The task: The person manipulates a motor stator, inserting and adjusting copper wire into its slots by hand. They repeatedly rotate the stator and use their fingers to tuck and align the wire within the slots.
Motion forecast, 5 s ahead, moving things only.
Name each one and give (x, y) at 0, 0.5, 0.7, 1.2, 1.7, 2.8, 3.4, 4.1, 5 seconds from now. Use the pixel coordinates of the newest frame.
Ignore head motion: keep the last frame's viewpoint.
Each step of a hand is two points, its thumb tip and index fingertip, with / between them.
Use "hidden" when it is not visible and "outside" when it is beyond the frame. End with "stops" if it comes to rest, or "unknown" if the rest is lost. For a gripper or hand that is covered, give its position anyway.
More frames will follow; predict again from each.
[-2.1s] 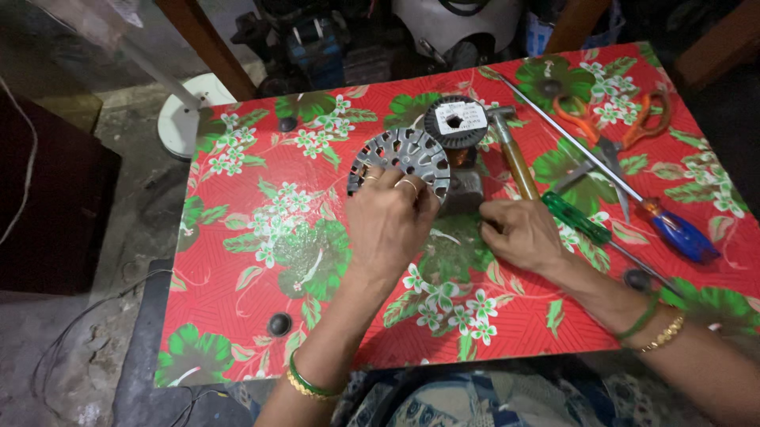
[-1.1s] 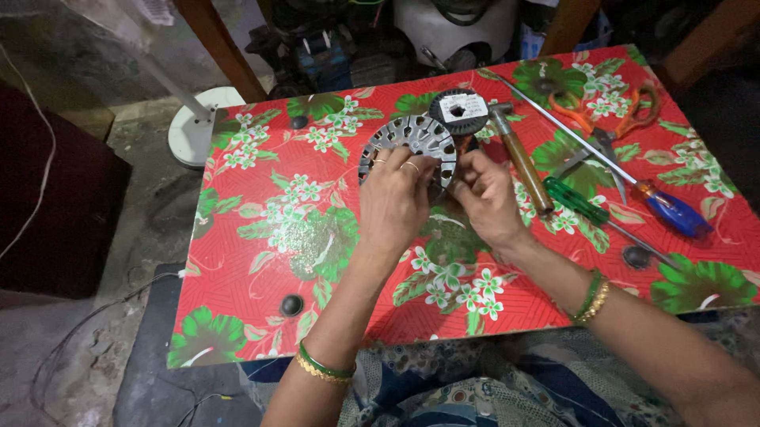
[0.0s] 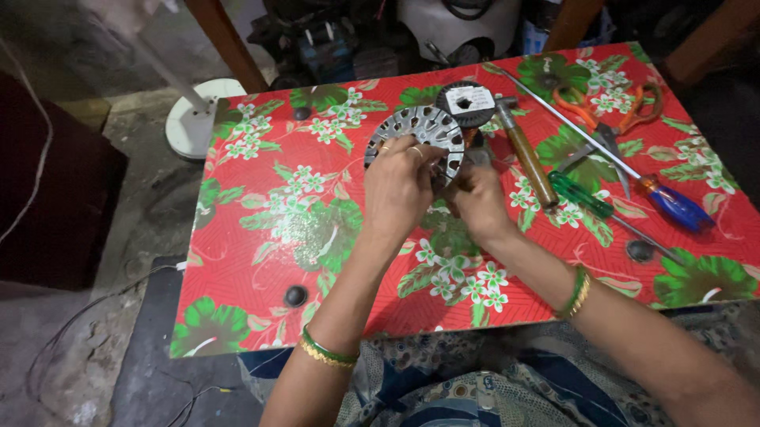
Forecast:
left hand: (426, 163)/(440, 155) (456, 237)/(480, 203) (455, 214)/(463, 205) (447, 196)/(447, 195) (438, 154)/(434, 159) (425, 156)/(433, 152) (418, 155)/(428, 147) (464, 225)/(467, 215) (447, 163)/(440, 166)
right hand: (430, 180)/(427, 181) (473, 234)/(471, 229) (482, 214)/(475, 198) (458, 201)/(452, 188) (455, 191)/(452, 182) (475, 162)/(479, 172) (504, 193)/(511, 193) (473, 210)/(461, 192) (447, 196)/(442, 184)

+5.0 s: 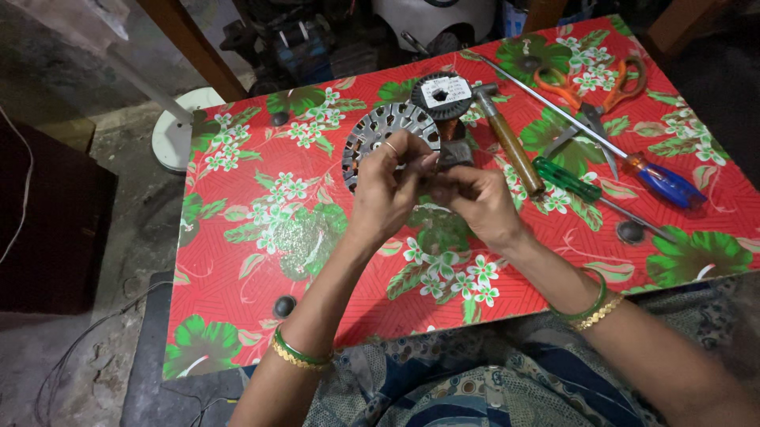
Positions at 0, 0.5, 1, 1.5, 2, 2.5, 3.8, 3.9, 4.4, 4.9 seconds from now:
left hand: (431, 157)/(424, 161) (412, 154)/(411, 150) (421, 165)/(424, 158) (452, 240)/(465, 219) (451, 222)/(448, 217) (449, 229)/(452, 219) (431, 195)/(442, 188) (429, 181)/(430, 174) (427, 156)/(430, 156) (434, 152)/(433, 143)
right hand: (436, 190)/(429, 178) (469, 158)/(473, 167) (495, 195)/(503, 196) (487, 177)/(485, 183) (438, 136)/(443, 154) (432, 142)/(437, 165) (470, 211)/(444, 190) (466, 209)/(447, 183) (455, 209)/(443, 184) (465, 195)/(460, 190)

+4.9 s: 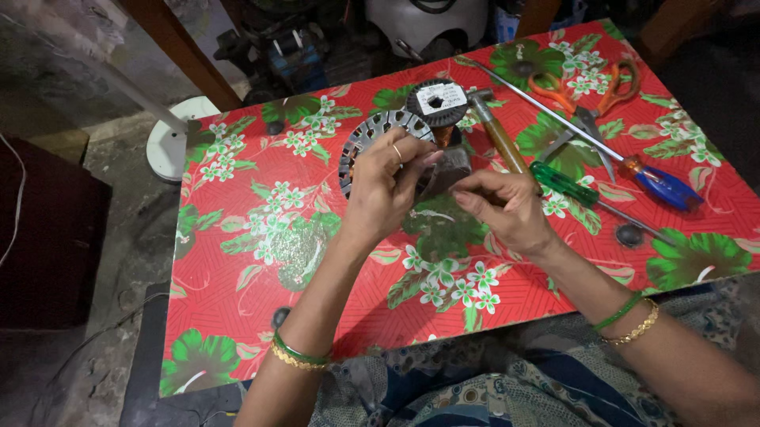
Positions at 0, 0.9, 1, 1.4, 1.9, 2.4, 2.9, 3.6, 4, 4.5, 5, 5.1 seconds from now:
left hand: (431, 159)/(429, 150) (419, 165)/(420, 156) (422, 159)/(426, 149) (424, 159)/(433, 147) (411, 185)/(416, 156) (412, 183)/(410, 156) (405, 182)/(407, 148) (389, 168)/(392, 135) (398, 171)/(400, 161) (446, 207)/(459, 176) (435, 203)/(442, 193) (439, 194)/(447, 188)
right hand: (463, 200)/(458, 195) (476, 163)/(462, 175) (475, 162)/(462, 175) (441, 171)/(439, 146) (451, 147)/(458, 156) (437, 168)/(446, 163) (434, 165)/(444, 161) (447, 154)/(458, 157) (446, 170)/(461, 166) (471, 197)/(471, 191) (483, 216)/(498, 215) (491, 199)/(501, 205)

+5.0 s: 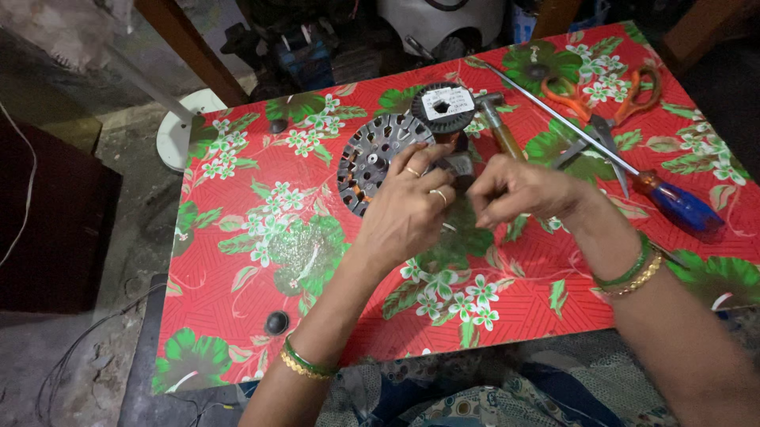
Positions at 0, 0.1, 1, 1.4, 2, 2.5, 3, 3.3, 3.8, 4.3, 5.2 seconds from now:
left hand: (438, 208)/(445, 198) (442, 199)/(450, 195) (458, 175)/(461, 164) (460, 178)/(461, 166) (452, 168)/(451, 164) (443, 158)/(443, 161) (440, 157)/(441, 162) (443, 147)/(440, 155) (429, 152)/(426, 161) (422, 143)/(416, 148) (405, 153)/(399, 153)
right hand: (488, 224)/(503, 224) (496, 208)/(506, 214) (492, 195)/(482, 178) (474, 173)/(473, 161) (449, 185)/(442, 174) (439, 190)/(433, 176) (442, 192)/(433, 176) (442, 192)/(438, 182) (445, 191)/(441, 184) (443, 187)/(441, 182) (452, 162)/(459, 172)

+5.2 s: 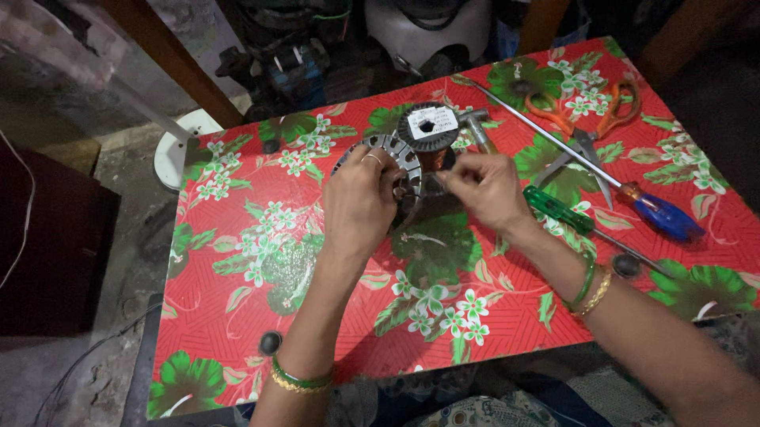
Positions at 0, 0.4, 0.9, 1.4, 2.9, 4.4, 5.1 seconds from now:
left hand: (395, 170)/(390, 169) (443, 206)/(451, 170) (456, 237)/(462, 219) (438, 215)/(438, 213) (396, 184)/(395, 177) (406, 194)/(405, 180) (412, 194)/(411, 183)
right hand: (442, 176)/(450, 186) (459, 180)/(465, 186) (485, 195)/(488, 185) (437, 213)/(433, 204) (461, 181)/(474, 183) (435, 207)/(431, 192) (444, 211)/(434, 200)

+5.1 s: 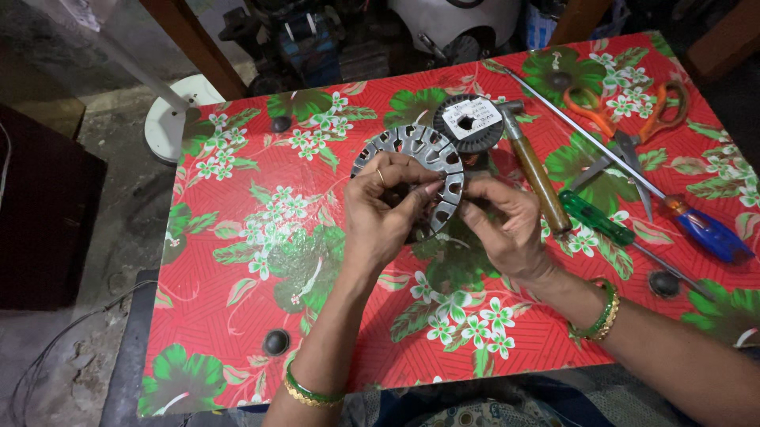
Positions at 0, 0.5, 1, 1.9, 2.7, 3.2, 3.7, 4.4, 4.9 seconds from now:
left hand: (432, 189)/(433, 176) (434, 193)/(437, 179) (440, 194)/(440, 177) (429, 192)/(431, 180) (426, 198)/(429, 186) (372, 182)/(369, 163) (398, 242)/(342, 193) (437, 251)/(359, 185) (439, 253)/(364, 186)
right hand: (464, 208)/(454, 196) (464, 199)/(457, 194) (470, 197)/(470, 191) (447, 192)/(439, 184) (445, 197)/(436, 189) (460, 212)/(456, 202) (479, 190)/(471, 147) (438, 223)/(422, 130) (433, 224)/(420, 121)

